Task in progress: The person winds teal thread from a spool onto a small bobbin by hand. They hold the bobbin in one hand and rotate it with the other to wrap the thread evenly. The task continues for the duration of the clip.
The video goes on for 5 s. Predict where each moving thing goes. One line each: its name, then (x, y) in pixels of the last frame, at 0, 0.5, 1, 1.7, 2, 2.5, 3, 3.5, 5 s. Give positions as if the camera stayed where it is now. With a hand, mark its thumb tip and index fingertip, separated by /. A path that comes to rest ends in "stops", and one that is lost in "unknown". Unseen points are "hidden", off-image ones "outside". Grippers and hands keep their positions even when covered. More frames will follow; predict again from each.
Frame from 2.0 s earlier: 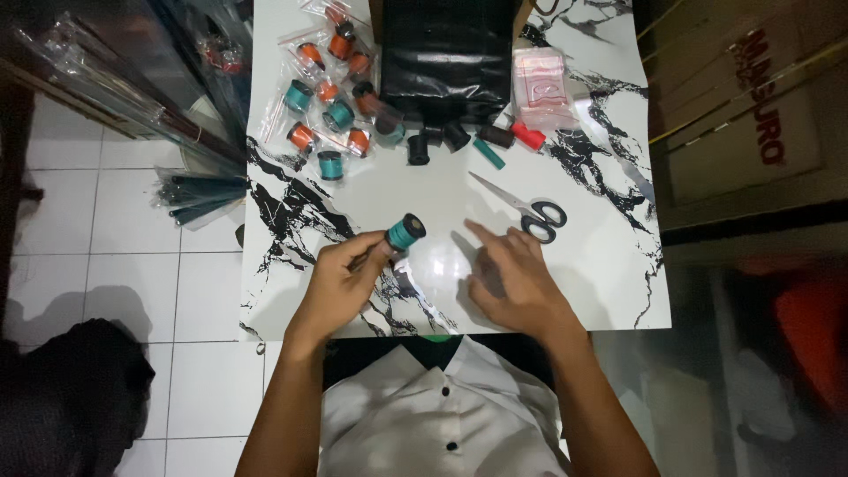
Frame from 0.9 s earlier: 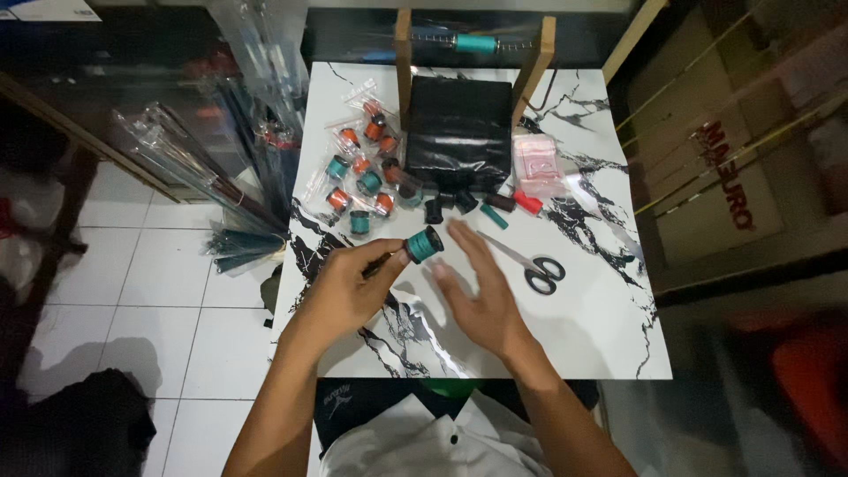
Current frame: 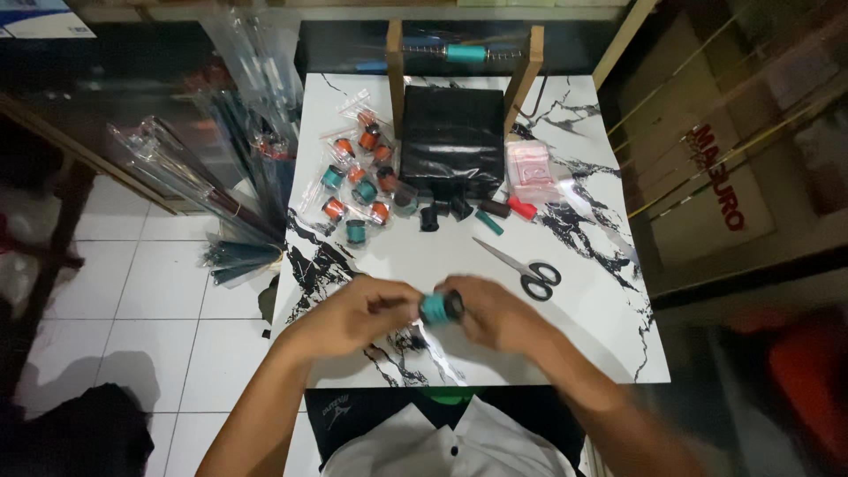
small black bobbin with teal thread: (440, 307) (447, 341) (454, 349) (436, 300) (452, 378) (440, 381) (436, 366) (428, 334) (427, 279)
left hand: (416, 313)/(435, 313) (418, 338)/(438, 339) (429, 349)/(442, 351) (418, 309)/(435, 310) (437, 376)/(428, 391) (422, 380)/(415, 394) (417, 365)/(411, 381) (403, 339)/(410, 356) (407, 284)/(397, 304)
right hand: (453, 308)/(442, 308) (445, 299)/(439, 305) (456, 296)/(446, 299) (440, 346)/(427, 350) (455, 331)/(447, 329) (462, 360)/(442, 359) (457, 364)/(439, 366) (457, 356)/(439, 355) (435, 350)/(428, 346)

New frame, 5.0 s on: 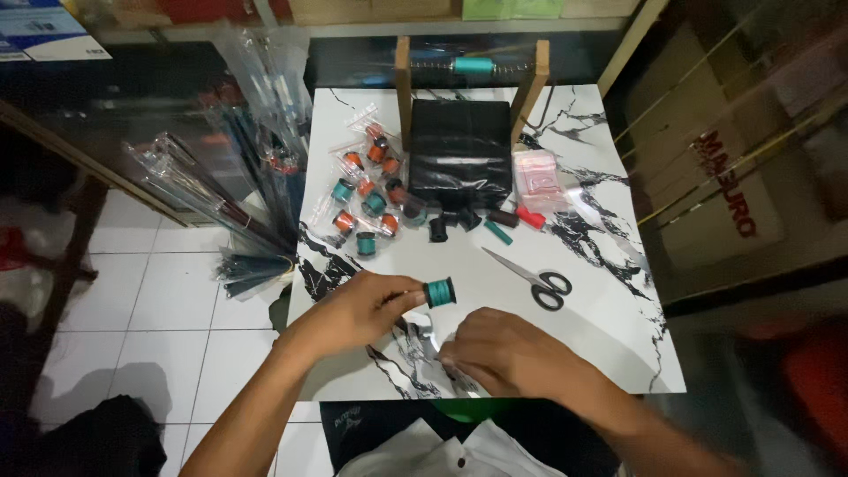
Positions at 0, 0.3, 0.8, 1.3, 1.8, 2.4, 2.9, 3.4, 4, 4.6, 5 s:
small black bobbin with teal thread: (440, 291) (448, 326) (440, 312) (445, 314) (461, 304) (467, 314) (467, 321) (461, 310) (475, 310) (481, 314) (458, 310)
left hand: (421, 296)/(411, 316) (417, 327)/(437, 330) (411, 308)/(427, 314) (417, 311)/(435, 318) (431, 302)/(448, 310) (442, 310)/(457, 318) (437, 321)/(453, 316) (438, 312)/(450, 318) (451, 312)/(466, 318) (459, 318)/(473, 321) (436, 313)/(449, 312)
right hand: (449, 363)/(442, 359) (458, 275)/(440, 270) (454, 252)/(436, 250) (457, 270)/(441, 264) (491, 298)/(472, 298) (515, 292)/(487, 288) (496, 297)/(480, 296) (496, 300)/(479, 301) (501, 283)/(490, 278) (494, 271)/(485, 272) (479, 325)/(473, 334)

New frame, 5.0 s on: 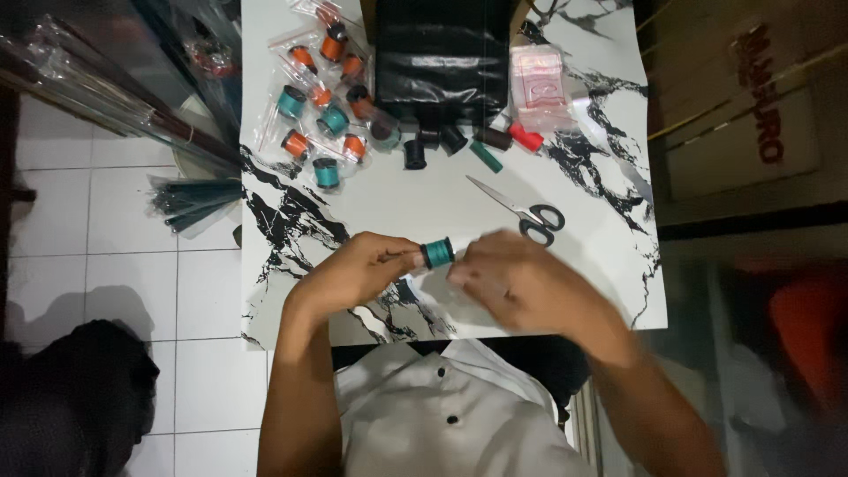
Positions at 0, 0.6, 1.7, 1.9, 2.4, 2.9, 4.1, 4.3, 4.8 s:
small black bobbin with teal thread: (437, 253) (440, 267) (437, 267) (443, 279) (437, 284) (432, 278) (453, 318) (431, 259) (453, 279)
left hand: (412, 259)/(427, 255) (413, 270)/(433, 265) (410, 270)/(431, 268) (414, 280)/(434, 279) (408, 285)/(427, 291) (403, 279)/(422, 278) (420, 321)/(441, 321) (406, 277)/(421, 269) (423, 288)/(438, 276)
right hand: (460, 284)/(454, 291) (471, 281)/(463, 282) (460, 287)/(450, 287) (459, 224)/(446, 227) (463, 244)/(443, 238) (475, 299)/(456, 305) (461, 262)/(451, 261) (458, 298)/(451, 297) (493, 271)/(487, 285)

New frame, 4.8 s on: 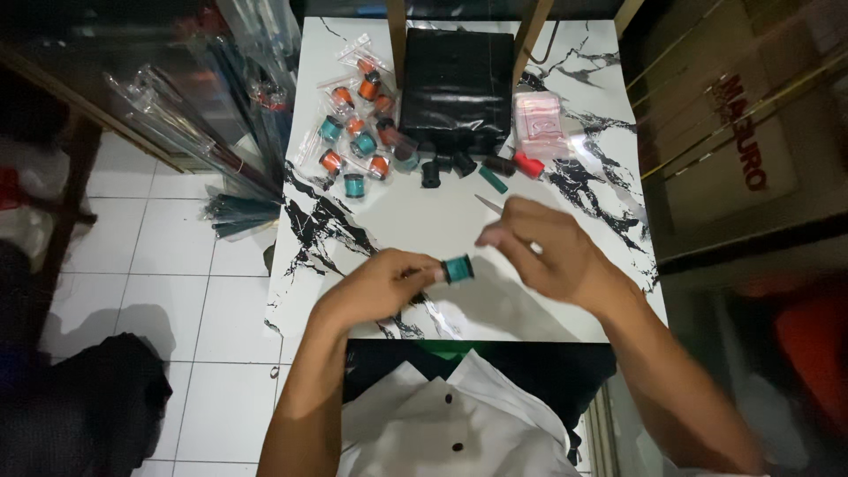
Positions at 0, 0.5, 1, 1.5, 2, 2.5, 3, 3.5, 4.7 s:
small black bobbin with teal thread: (457, 269) (450, 251) (481, 295) (447, 245) (434, 226) (450, 259) (456, 281) (455, 286) (463, 304)
left hand: (430, 274)/(444, 268) (426, 258)/(440, 253) (449, 295)/(463, 294) (426, 252)/(438, 249) (412, 237)/(425, 232) (426, 265)/(447, 265) (430, 286)/(449, 288) (427, 284)/(442, 287) (432, 297)/(448, 300)
right hand: (486, 237)/(482, 254) (463, 257)/(463, 269) (485, 215)/(476, 231) (473, 256)/(471, 267) (457, 257)/(458, 271) (467, 246)/(459, 251) (470, 241)/(453, 238) (471, 244)/(459, 238) (455, 265)/(456, 269)

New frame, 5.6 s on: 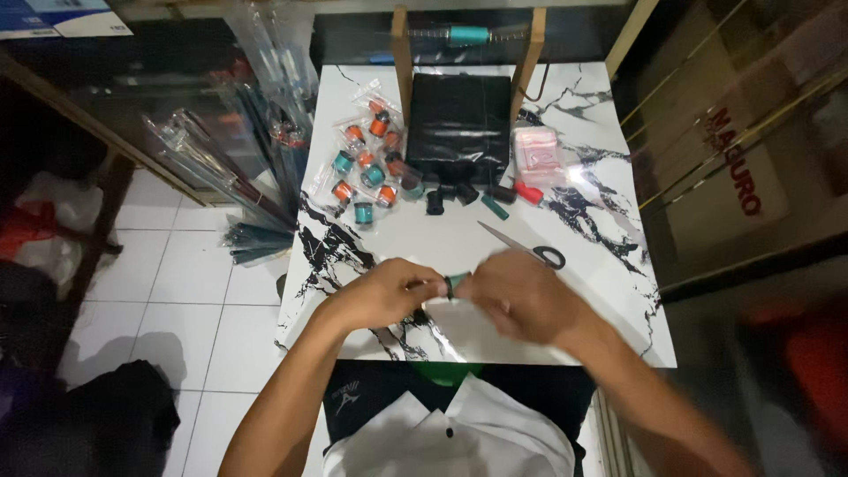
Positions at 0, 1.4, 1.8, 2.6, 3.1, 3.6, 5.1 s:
small black bobbin with teal thread: (457, 285) (460, 274) (440, 264) (462, 284) (446, 293) (438, 269) (444, 299)
left hand: (434, 288)/(447, 292) (428, 275)/(448, 276) (412, 266)/(428, 266) (430, 285)/(450, 286) (419, 288)/(435, 294) (412, 269)/(430, 272) (411, 291)/(434, 298)
right hand: (469, 295)/(460, 302) (456, 262)/(452, 267) (465, 287)/(466, 300) (474, 234)/(457, 228) (460, 273)/(444, 271) (464, 292)/(453, 300) (455, 302)/(459, 308)

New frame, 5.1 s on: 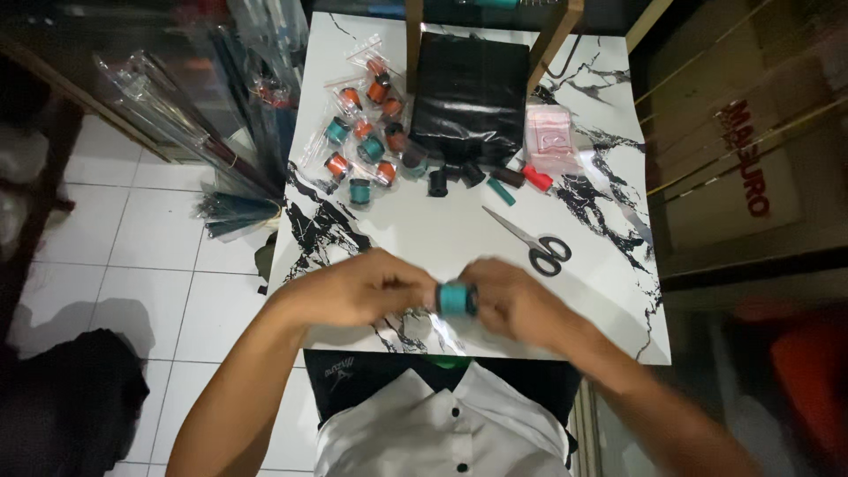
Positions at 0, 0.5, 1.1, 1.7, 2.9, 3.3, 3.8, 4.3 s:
small black bobbin with teal thread: (456, 299) (470, 314) (478, 282) (473, 258) (438, 241) (444, 232) (434, 225) (434, 221)
left hand: (421, 291)/(444, 297) (439, 308)/(454, 316) (451, 282)/(462, 289) (453, 264)/(463, 269) (422, 248)/(433, 251) (428, 242)/(441, 243) (421, 236)/(435, 237) (418, 232)/(433, 236)
right hand: (465, 302)/(469, 308) (480, 253)/(466, 247) (472, 250)/(464, 248) (482, 230)/(475, 225) (505, 249)/(497, 259) (478, 270)/(476, 215) (464, 257)/(452, 263) (463, 261)/(466, 291)

